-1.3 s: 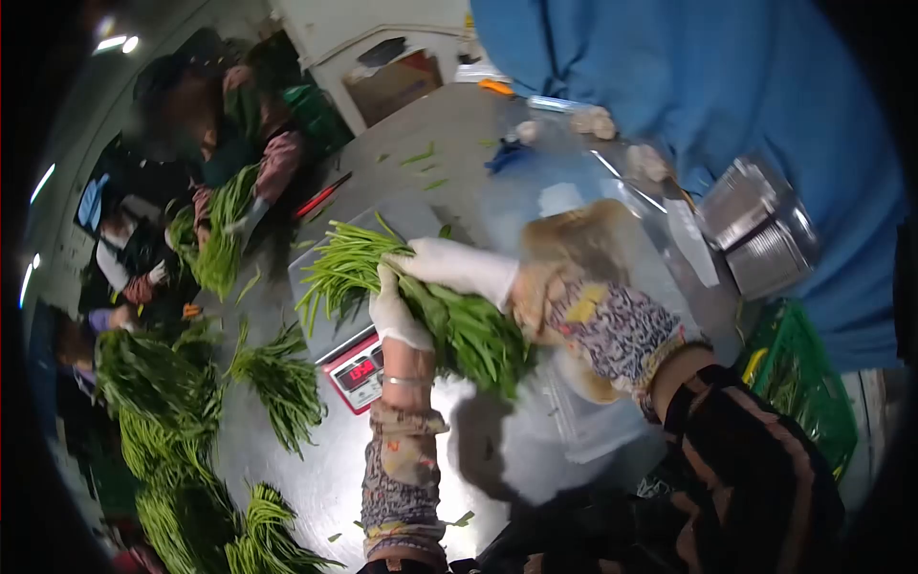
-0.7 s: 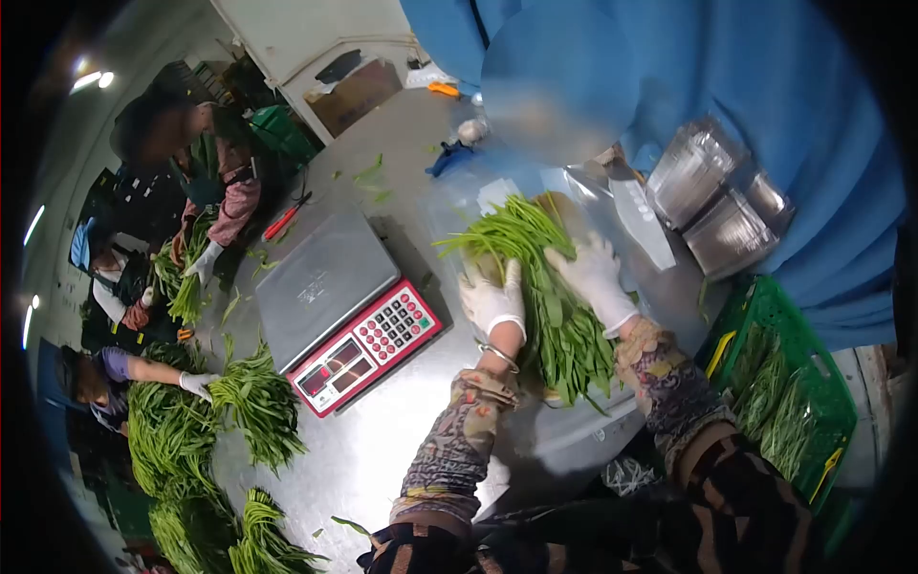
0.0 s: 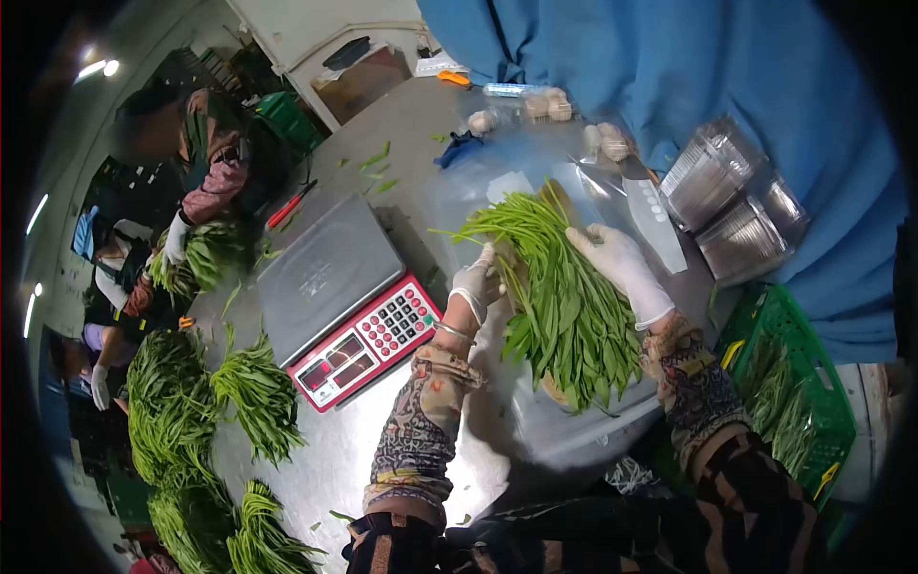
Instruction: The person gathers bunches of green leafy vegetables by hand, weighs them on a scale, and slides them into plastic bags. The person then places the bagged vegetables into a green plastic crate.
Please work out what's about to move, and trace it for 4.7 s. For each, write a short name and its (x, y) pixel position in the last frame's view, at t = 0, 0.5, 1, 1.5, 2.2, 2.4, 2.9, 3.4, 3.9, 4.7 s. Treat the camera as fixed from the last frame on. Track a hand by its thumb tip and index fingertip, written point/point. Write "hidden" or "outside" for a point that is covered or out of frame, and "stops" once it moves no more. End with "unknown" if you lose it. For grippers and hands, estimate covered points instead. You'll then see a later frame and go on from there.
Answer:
bunch of green leafy vegetables: (562, 294) (570, 307) (727, 339) (702, 460) (712, 436) (720, 447) (719, 452) (713, 433) (702, 428) (474, 547)
brownish translucent wrapping sheet: (552, 294) (554, 295) (700, 305) (689, 452) (681, 428) (678, 438) (672, 449) (665, 435) (655, 437) (498, 515)
clear plastic bag with white label: (545, 294) (545, 294) (551, 295) (551, 316) (551, 328) (536, 325) (536, 346) (539, 324) (496, 300) (395, 370)
left hand: (489, 248)/(500, 262) (524, 271)/(536, 273) (574, 393)/(563, 388) (591, 357)/(584, 345) (584, 373)/(585, 376) (623, 375)/(627, 372) (638, 351)/(642, 351) (648, 306)/(660, 300) (649, 350)/(660, 339) (415, 514)/(410, 501)
right hand: (567, 237)/(595, 223) (556, 298)/(551, 242) (730, 364)/(722, 300) (714, 490)/(697, 455) (709, 462)/(698, 414) (705, 473)/(695, 421) (713, 482)/(704, 425) (712, 453)/(699, 404) (703, 445)/(686, 396) (489, 556)/(450, 526)

